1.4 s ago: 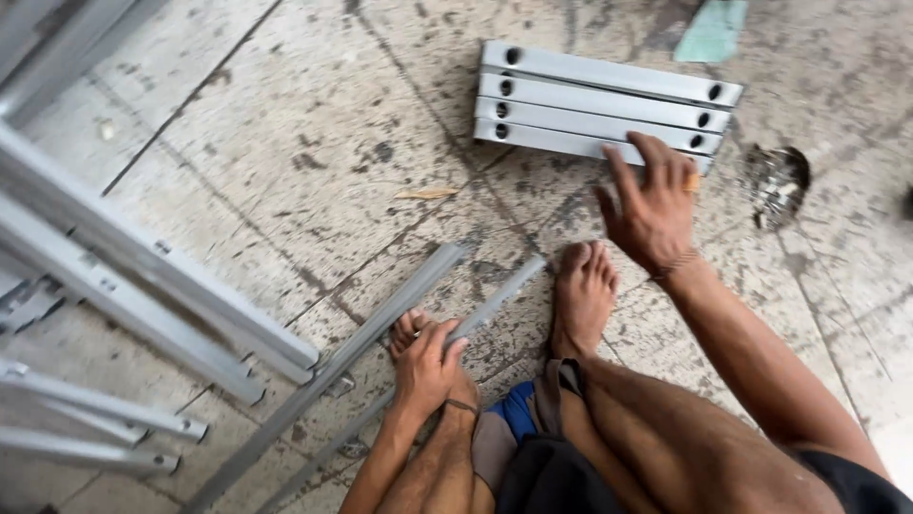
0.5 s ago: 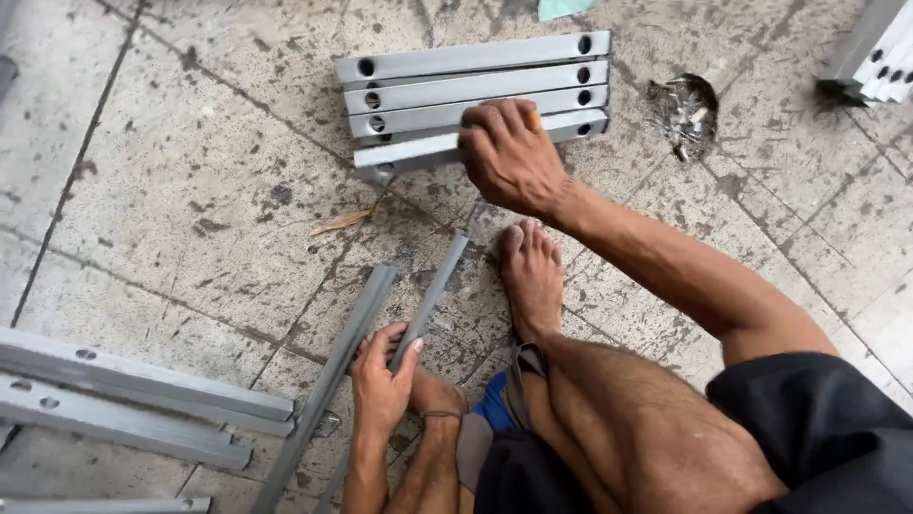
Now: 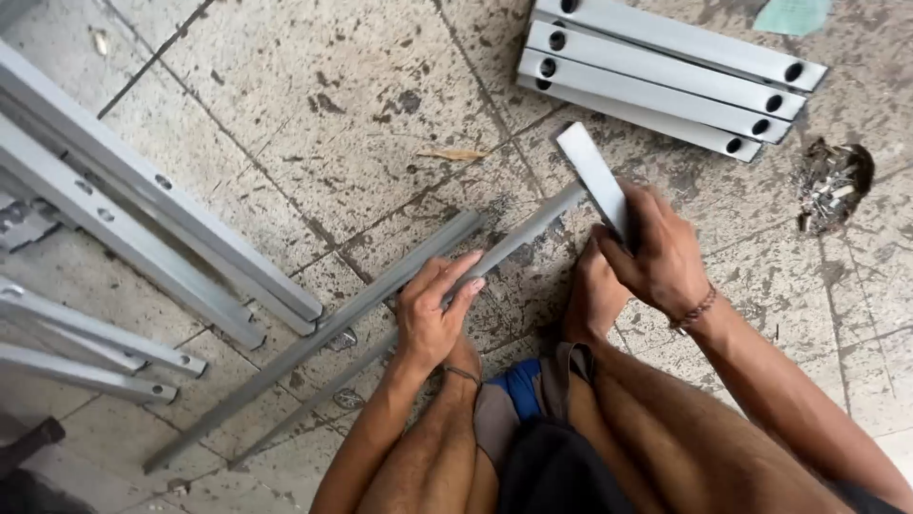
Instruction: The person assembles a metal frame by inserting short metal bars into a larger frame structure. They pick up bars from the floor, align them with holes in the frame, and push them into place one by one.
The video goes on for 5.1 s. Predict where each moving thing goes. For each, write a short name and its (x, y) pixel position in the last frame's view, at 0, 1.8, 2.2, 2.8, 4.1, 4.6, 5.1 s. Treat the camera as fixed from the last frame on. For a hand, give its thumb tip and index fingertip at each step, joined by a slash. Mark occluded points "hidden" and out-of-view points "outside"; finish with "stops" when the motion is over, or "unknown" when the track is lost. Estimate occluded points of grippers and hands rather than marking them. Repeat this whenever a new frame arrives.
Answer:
short square metal bar with holes: (606, 193) (566, 293) (553, 286) (564, 258) (395, 204) (441, 227) (479, 247)
short square metal bar with holes: (653, 103) hidden hidden (733, 130) (728, 265) (726, 257) (736, 103)
long round metal rod: (421, 317) (442, 309) (433, 301) (461, 267) (268, 298) (359, 268) (383, 267)
left hand: (476, 282)/(478, 256) (523, 266)/(513, 231) (507, 258)/(498, 224) (517, 232)/(531, 197) (383, 167)/(333, 142) (498, 193)/(428, 164) (476, 224)/(470, 183)

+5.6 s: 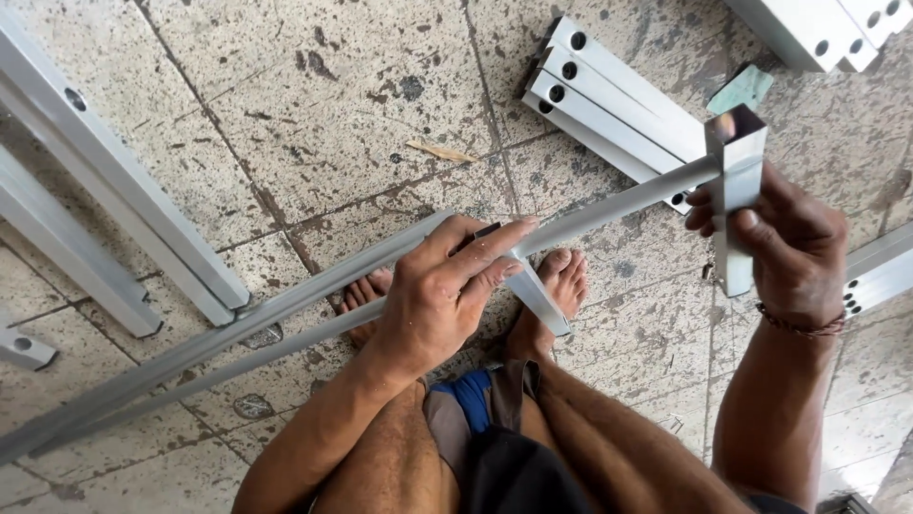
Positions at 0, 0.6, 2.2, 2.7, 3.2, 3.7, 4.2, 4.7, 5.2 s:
short square metal bar with holes: (531, 286) (536, 288) (254, 511) outside outside outside (32, 342) stops
short square metal bar with holes: (736, 200) (634, 249) outside outside hidden outside (86, 287) stops
long round metal rod: (414, 296) (428, 304) (240, 450) outside outside (17, 306) (42, 230) stops
long round metal rod: hidden hidden hidden hidden hidden hidden (282, 381) (277, 386) (360, 338)
left hand: (511, 265)/(525, 224) (521, 272)/(503, 212) (294, 438)/(302, 404) (120, 498)/outside outside (97, 252)/outside (249, 337)/(188, 325) (296, 392)/(287, 367) (332, 375)/(329, 350)
right hand: (744, 225)/(739, 166) (646, 274)/(641, 226) unknown

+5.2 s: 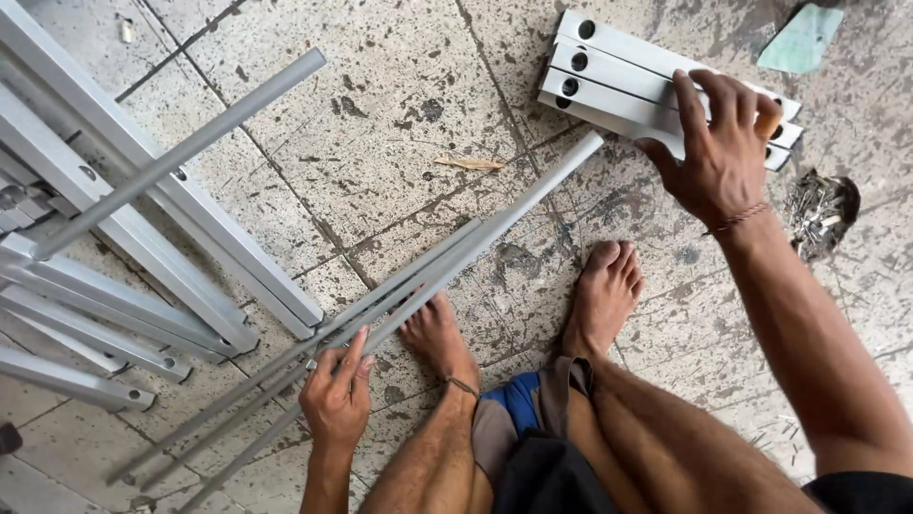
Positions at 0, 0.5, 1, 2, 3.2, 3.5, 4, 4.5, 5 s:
short square metal bar with holes: (671, 97) (656, 141) (644, 151) (574, 214) (523, 240) (523, 240) (504, 270) (441, 300) (452, 258)
short square metal bar with holes: (679, 67) (679, 124) (677, 144) (590, 276) (742, 111) (714, 138) (676, 203) (627, 251) (497, 284)
long round metal rod: (392, 323) (390, 313) (388, 315) (408, 293) (423, 284) (417, 282) (403, 311) (382, 369) (430, 325)
left hand: (366, 358)/(362, 333) (363, 348)/(361, 326) (367, 339)/(367, 316) (361, 329)/(356, 313) (354, 337)/(349, 317) (348, 330)/(341, 313) (364, 346)/(352, 332) (342, 395)/(345, 387) (433, 343)/(418, 290)
right hand: (629, 132)/(676, 68) (679, 151)/(719, 140) (647, 204)/(696, 182) (607, 287)/(595, 219) (721, 167)/(765, 116) (688, 182)/(730, 122) (679, 252)/(713, 180) (623, 286)/(574, 232) (504, 314)/(468, 276)

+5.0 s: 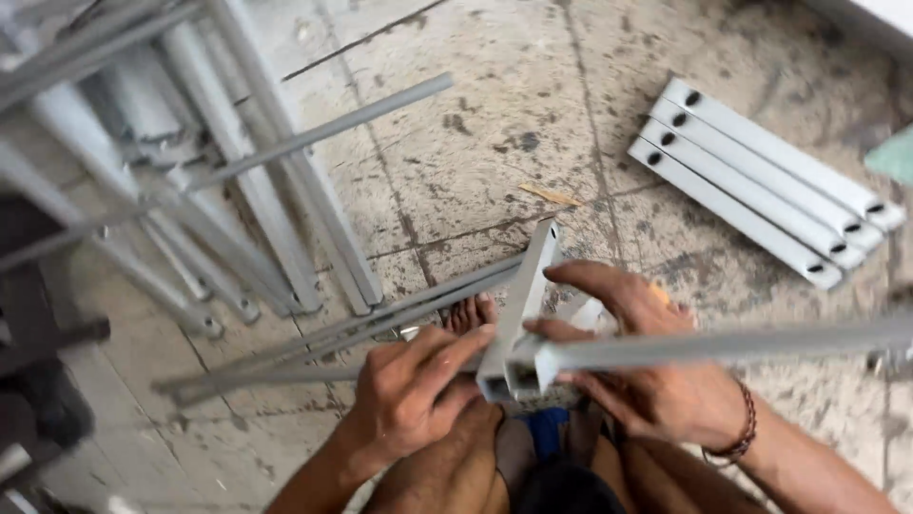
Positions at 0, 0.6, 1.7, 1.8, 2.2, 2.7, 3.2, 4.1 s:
short square metal bar with holes: (521, 307) (458, 408) (284, 321) (291, 319) (281, 278) (274, 311) stops
short square metal bar with holes: (556, 340) (492, 400) (344, 320) (337, 322) (296, 270) (288, 301) stops
short square metal bar with holes: (735, 214) (735, 214) (735, 214) (735, 214) (735, 214) (735, 214) (766, 283) (691, 330)
long round metal rod: (492, 363) (324, 390) (279, 317) (284, 322) (292, 266) (285, 250) stops
long round metal rod: (380, 354) (380, 354) (380, 354) (380, 354) (380, 354) (380, 354) (383, 359) (421, 362)
left hand: (489, 378)/(489, 331) (424, 443)/(418, 423) (338, 341)/(235, 337) (329, 341)/(232, 337) (300, 284)/(238, 293) (293, 287)/(229, 286) (524, 328)/(514, 306) (577, 344)/(599, 323)
right hand: (559, 370)/(535, 329) (599, 446)/(602, 364) (467, 347)/(491, 378) (481, 342)/(477, 350) (390, 251)/(380, 234) (556, 277)/(549, 262) (750, 281)/(764, 261) (681, 349)/(691, 297)

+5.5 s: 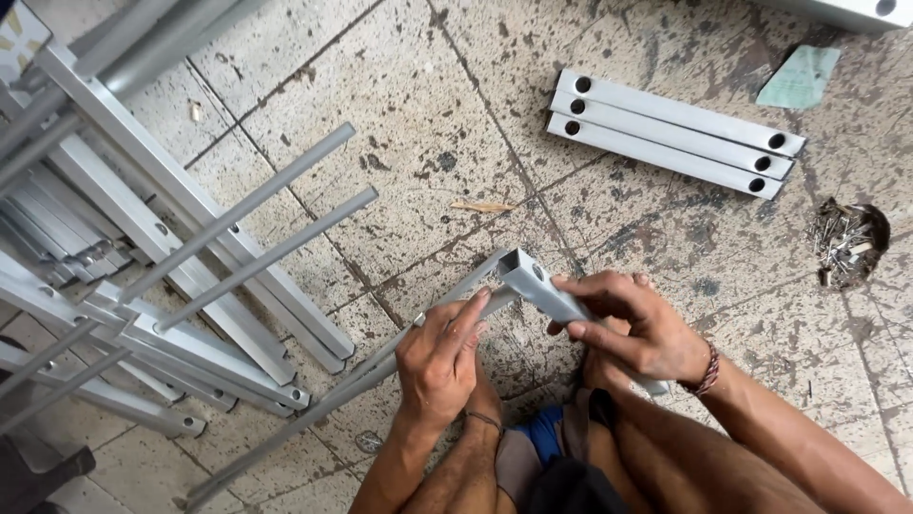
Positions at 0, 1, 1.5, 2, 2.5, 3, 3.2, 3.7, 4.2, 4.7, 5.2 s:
short square metal bar with holes: (578, 317) (538, 378) (499, 401) (476, 395) (423, 405) (394, 402) (394, 401) (387, 397) (391, 401) (434, 417) (327, 448)
short square metal bar with holes: (663, 156) (663, 156) (663, 156) (663, 156) (660, 171) (710, 158) (701, 185) (707, 227) (689, 222) (421, 362) (262, 393)
long round metal rod: (364, 383) (419, 355) (401, 373) (444, 318) (398, 342) (349, 327) (350, 332) (345, 336) (345, 341) (414, 351) (301, 374)
left hand: (473, 314)/(481, 293) (438, 359)/(437, 323) (463, 361)/(437, 338) (404, 350)/(402, 333) (408, 356)/(366, 342) (374, 333)/(326, 340) (372, 337)/(326, 339) (371, 335)/(324, 342) (373, 345)/(320, 351) (386, 395)/(346, 320) (323, 381)/(255, 376)
right hand: (577, 331)/(559, 294) (744, 172)/(710, 199) (514, 315)/(536, 278) outside/(832, 35) (656, 154)/(695, 108) (690, 193)/(733, 155) (692, 234)/(720, 157) (702, 232)/(708, 173) (684, 248)/(687, 189) (459, 401)/(423, 352) (497, 358)/(495, 351)

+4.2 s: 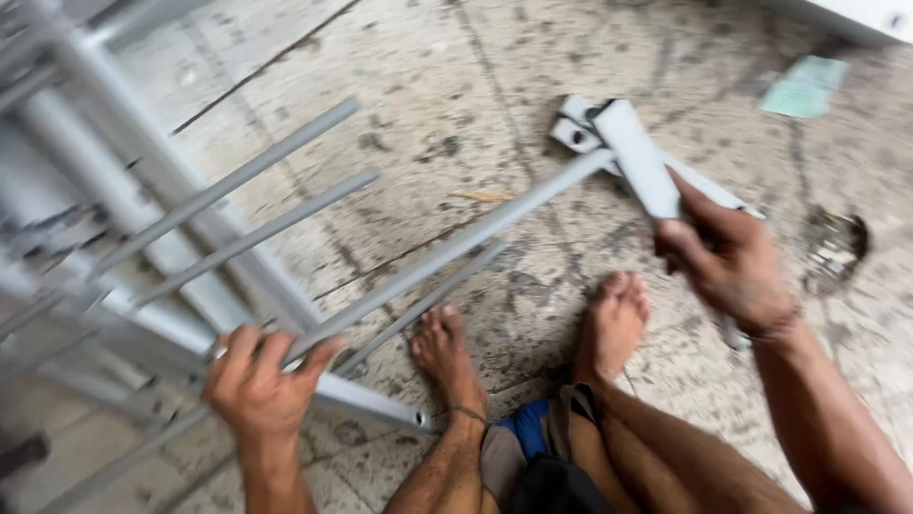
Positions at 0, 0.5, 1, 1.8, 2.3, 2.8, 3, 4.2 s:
short square metal bar with holes: (359, 398) (406, 416) (291, 452) (138, 433) (146, 415) stops
short square metal bar with holes: (663, 207) (394, 358) (221, 396) (148, 417) (157, 406) stops
short square metal bar with holes: (685, 171) (685, 171) (685, 171) (636, 160) (613, 154) (615, 164) (599, 230) (534, 269)
long round metal rod: (314, 337) (399, 349) (262, 378) (87, 395) (124, 376) stops
long round metal rod: (349, 364) (349, 364) (349, 364) (349, 364) (311, 363) (350, 377) (361, 390) (316, 401)
left hand: (344, 340)/(290, 348) (354, 393)/(313, 316) (291, 379)/(218, 376) (145, 370)/(110, 344) (438, 296)/(408, 267) (454, 289)/(447, 270) (467, 290)/(456, 265) (447, 293)/(434, 262)
right hand: (659, 234)/(663, 173) (433, 395)/(395, 346) (464, 353)/(459, 347) (346, 271)/(327, 261) (637, 174)/(668, 131) (641, 160)/(651, 139) (613, 220)/(634, 179) (578, 266)/(564, 207)

